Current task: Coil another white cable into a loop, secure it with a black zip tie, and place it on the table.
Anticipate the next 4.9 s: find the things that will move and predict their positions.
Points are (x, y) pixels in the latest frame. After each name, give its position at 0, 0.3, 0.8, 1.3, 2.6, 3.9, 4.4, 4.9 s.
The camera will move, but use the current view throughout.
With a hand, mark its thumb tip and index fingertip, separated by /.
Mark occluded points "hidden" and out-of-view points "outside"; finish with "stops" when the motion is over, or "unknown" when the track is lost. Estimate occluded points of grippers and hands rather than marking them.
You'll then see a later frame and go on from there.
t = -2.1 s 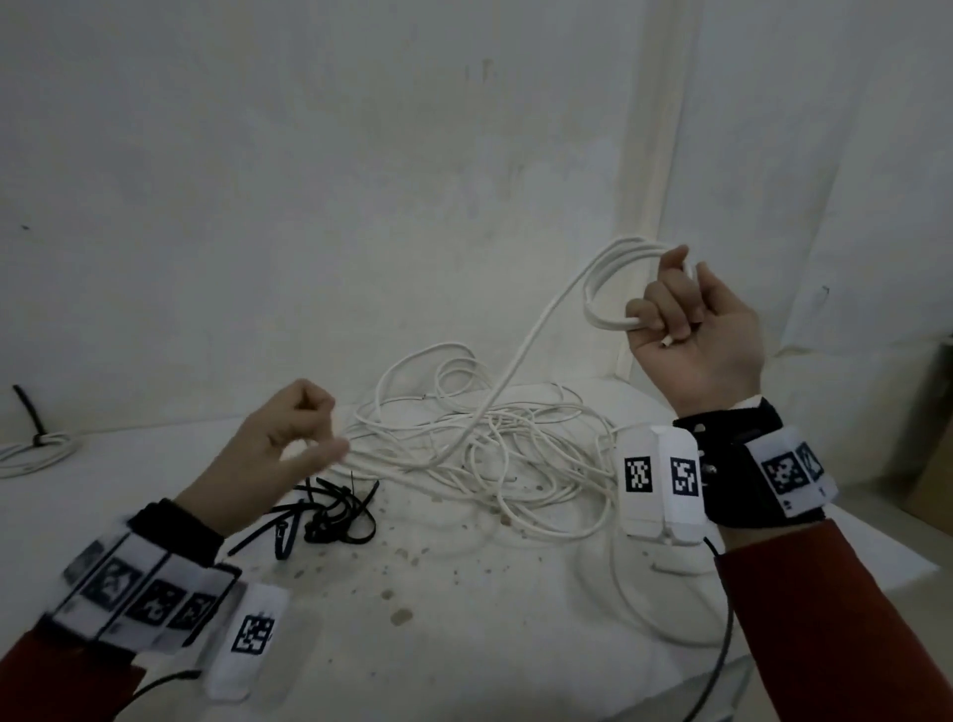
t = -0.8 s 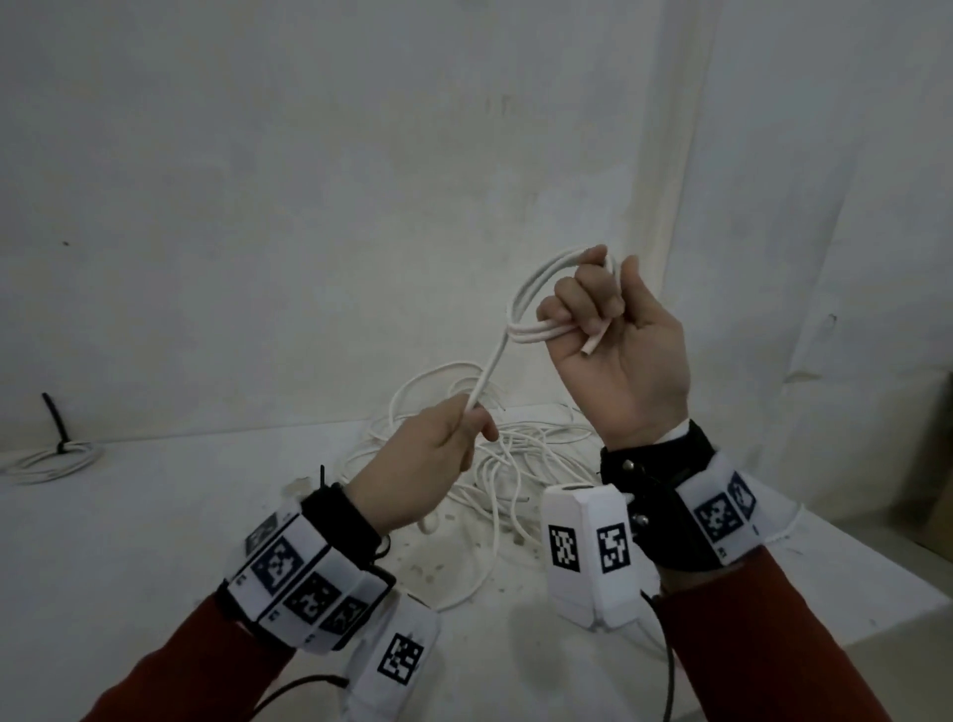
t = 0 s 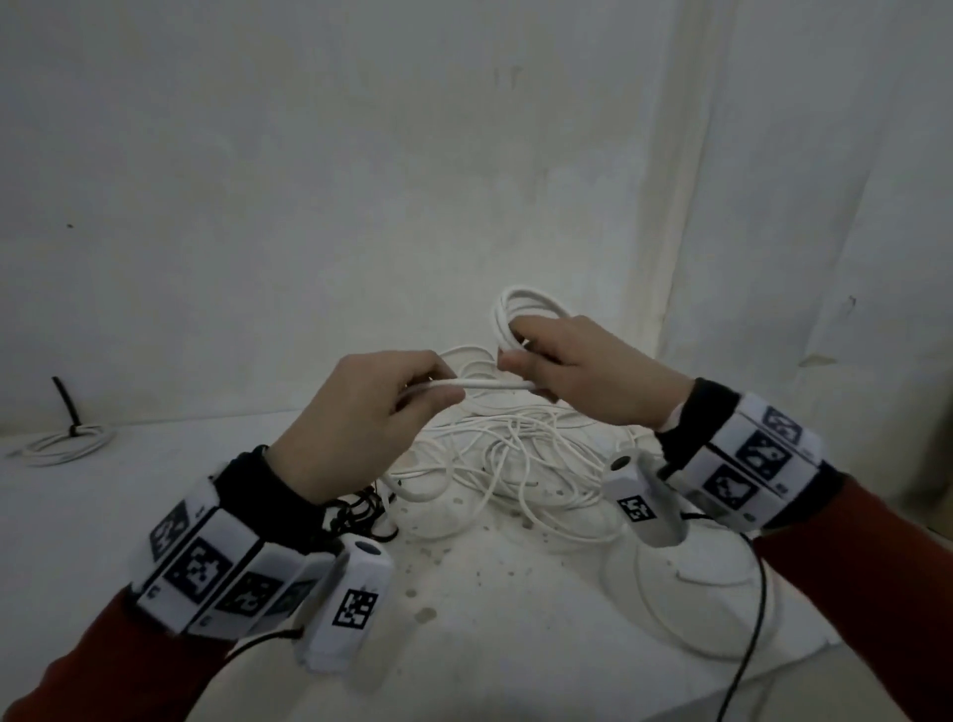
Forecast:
white cable: (524, 320) (553, 373) (762, 224) (619, 324) (731, 262) (724, 264) (587, 307) (389, 426)
left hand: (466, 383)/(458, 393) (493, 329)/(499, 337) (500, 353)/(517, 366) (576, 409)/(563, 410) (601, 413)/(593, 413) (483, 376)/(512, 345) (427, 424)/(450, 413) (353, 375)/(367, 364)
right hand: (500, 353)/(527, 375) (574, 317)/(591, 410) (857, 168)/(823, 158) (584, 370)/(591, 380) (700, 262)/(685, 273) (821, 218)/(783, 248) (540, 304)/(538, 325) (407, 374)/(382, 466)

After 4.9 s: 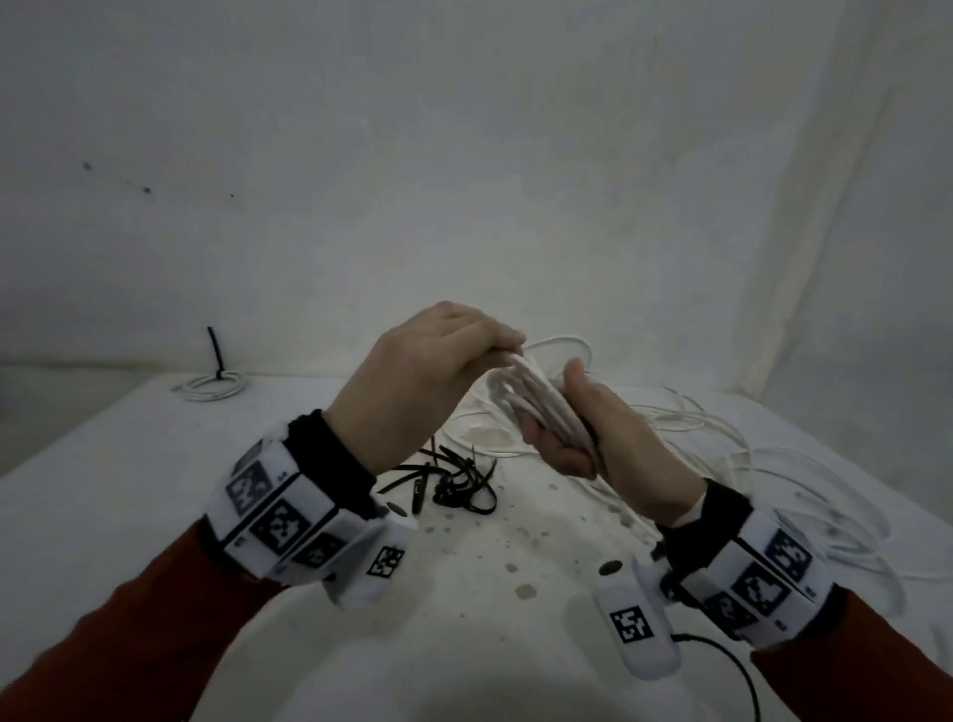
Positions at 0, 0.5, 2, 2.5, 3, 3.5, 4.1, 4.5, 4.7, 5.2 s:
white cable: (536, 402) (451, 421) (370, 460) (383, 481) stops
black zip tie: hidden hidden (373, 502) (379, 430) (400, 422) (387, 412) (384, 412) (383, 411) (382, 410) (379, 404)
left hand: (509, 349)/(516, 339) (432, 363)/(431, 408) (342, 405)/(344, 448) (372, 405)/(362, 457) (399, 434)/(403, 451) (383, 410)/(380, 462) (371, 404)/(365, 461) (367, 409)/(369, 463) (364, 409)/(368, 462) (374, 403)/(372, 457)
right hand: (562, 352)/(523, 441) (518, 325)/(470, 414) (381, 486)/(380, 490) (372, 422)/(378, 416) (403, 387)/(406, 402) (397, 417)/(403, 404) (401, 418)/(398, 407) (404, 418)/(397, 408) (403, 418)/(398, 410) (398, 410)/(396, 402)

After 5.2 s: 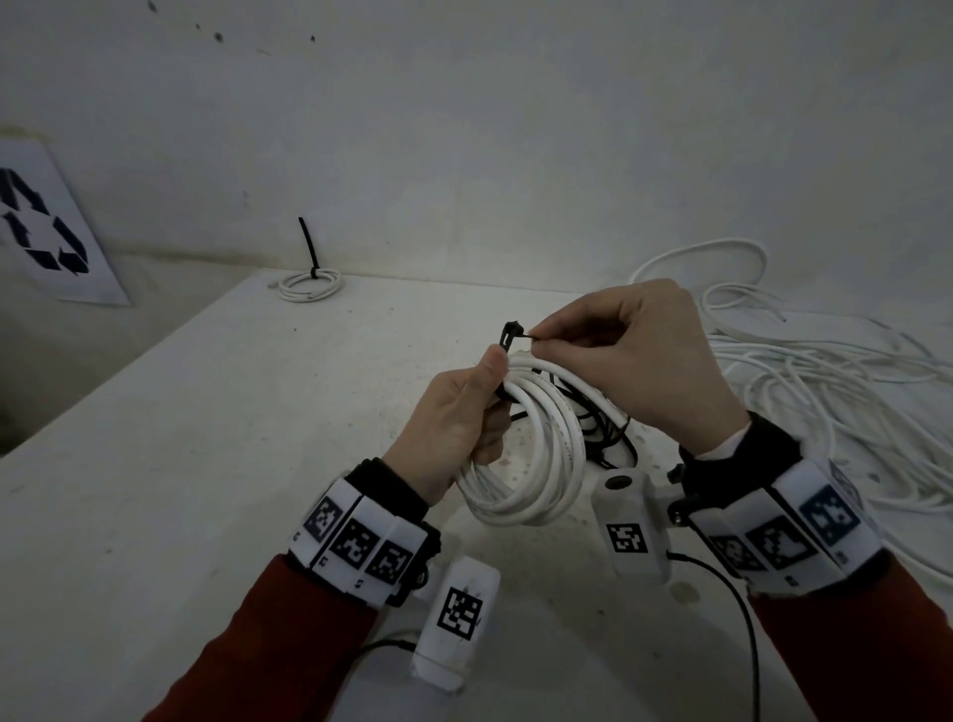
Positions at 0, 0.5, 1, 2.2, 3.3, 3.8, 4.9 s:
white cable: (524, 444) (520, 438) (521, 440) (514, 448) (470, 380) (436, 386) (481, 420)
black zip tie: (511, 333) (509, 338) (511, 339) (502, 336) (485, 321) (450, 333) (473, 310)
left hand: (508, 335)/(499, 407) (487, 344)/(490, 402) (496, 346)/(518, 396) (503, 349)/(508, 407) (507, 343)/(484, 325) (458, 330)/(464, 363) (473, 310)/(479, 360)
right hand: (534, 342)/(534, 331) (525, 348)/(534, 342) (529, 349)/(535, 340) (520, 344)/(524, 329) (513, 320)/(511, 392) (477, 359)/(492, 415) (549, 345)/(514, 352)

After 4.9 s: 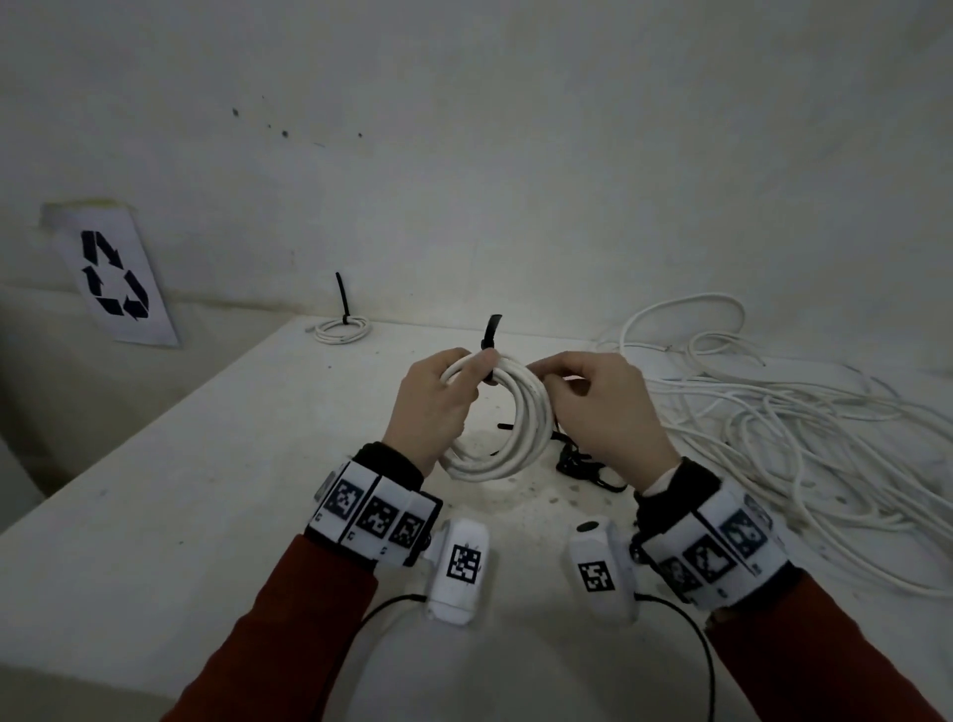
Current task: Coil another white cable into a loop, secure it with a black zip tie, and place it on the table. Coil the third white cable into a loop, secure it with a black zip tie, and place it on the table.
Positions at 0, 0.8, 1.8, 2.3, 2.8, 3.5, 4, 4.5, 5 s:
white cable: (496, 418) (537, 431) (498, 392) (406, 327) (388, 326) (410, 334) stops
black zip tie: (490, 342) (553, 345) (509, 330) (412, 297) (399, 302) stops
white cable: hidden hidden hidden hidden hidden hidden hidden (871, 347) outside
left hand: (489, 346)/(493, 384) (539, 338)/(525, 376) (474, 394)/(469, 380) (390, 337)/(385, 344) (372, 325)/(361, 338) (499, 336)/(498, 347) (697, 430)/(709, 432) (844, 373)/(854, 331) (779, 145)/(815, 144)
right hand: (548, 374)/(520, 379) (543, 394)/(545, 417) (507, 395)/(512, 388) (418, 330)/(422, 332) (404, 325)/(411, 317) (569, 327)/(563, 333) (772, 507)/(794, 475) (883, 348)/(898, 338) outside

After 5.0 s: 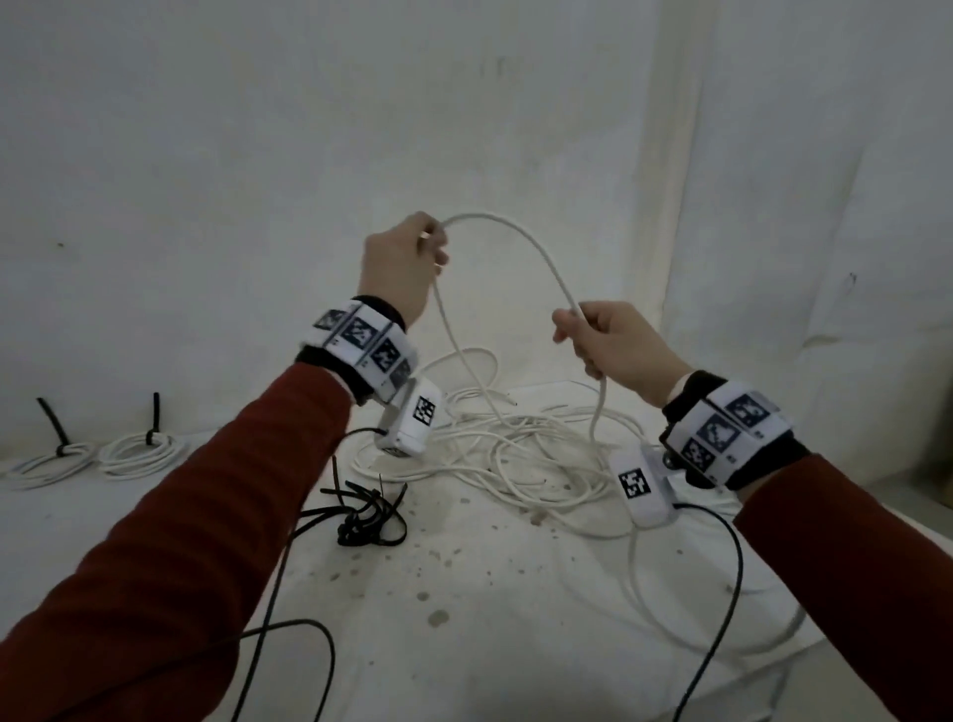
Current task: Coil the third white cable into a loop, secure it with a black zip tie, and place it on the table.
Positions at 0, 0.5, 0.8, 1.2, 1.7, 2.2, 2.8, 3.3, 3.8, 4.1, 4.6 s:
white cable: (514, 226) (476, 207) (436, 187) (370, 162) (356, 301) (317, 291) (252, 300) (263, 198) (265, 266) (268, 289) (259, 218)
left hand: (424, 246)/(441, 246) (338, 273)/(349, 282) (369, 226)/(356, 207) (297, 138)/(299, 192) (173, 306)/(175, 329) (272, 284)/(284, 304) (0, 243)/(32, 262) (245, 332)/(172, 264) (155, 245)/(148, 272) (32, 227)/(46, 256) (124, 334)/(25, 242)
right hand: (556, 311)/(559, 343) (607, 263)/(602, 291) (515, 191)/(496, 207) (436, 218)/(430, 236) (515, 313)/(533, 353) (356, 294)/(346, 310) (426, 369)/(468, 408) (346, 289)/(345, 321) (355, 307)/(351, 331) (430, 354)/(435, 381) (435, 320)/(435, 348)

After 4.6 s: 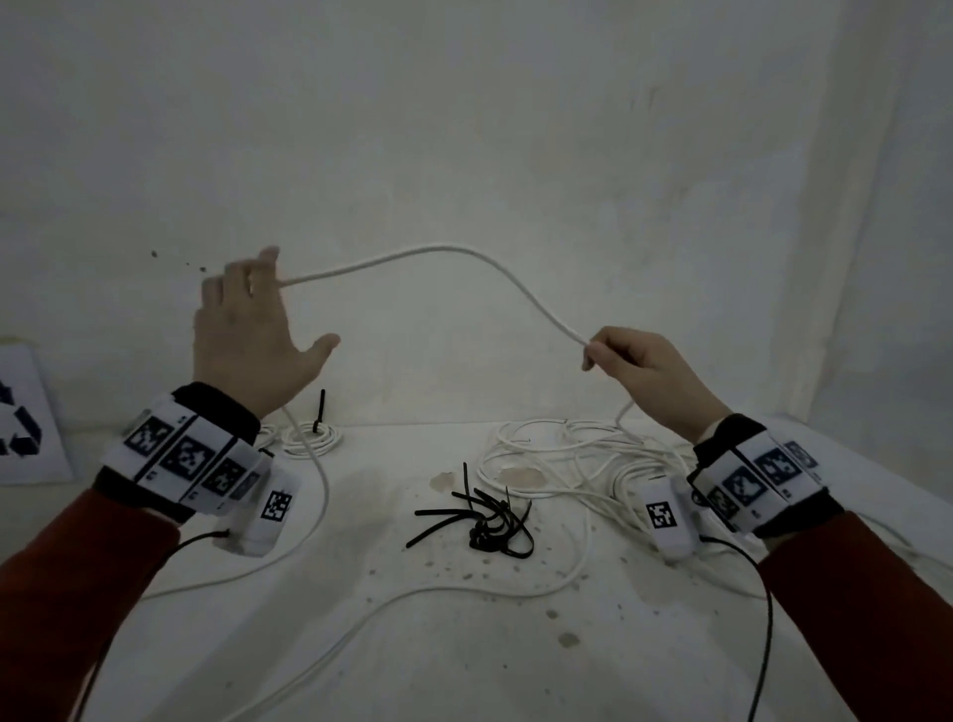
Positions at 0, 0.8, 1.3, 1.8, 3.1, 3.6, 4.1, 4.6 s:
white cable: (447, 249) (458, 288) (484, 356) (463, 315) (518, 386) (462, 390) (460, 396) (574, 299)
left hand: (336, 341)/(283, 268) (304, 248)/(302, 269) (393, 396)/(378, 405) (365, 314)/(378, 344) (431, 453)/(437, 455) (397, 363)/(410, 369) (384, 339)/(396, 351) (362, 406)/(377, 396)
right hand: (588, 344)/(587, 371) (596, 374)/(603, 398) (580, 339)/(585, 366) (565, 359)/(567, 394) (506, 391)/(496, 399) (480, 380)/(478, 408) (488, 359)/(463, 421) (629, 260)/(614, 252)

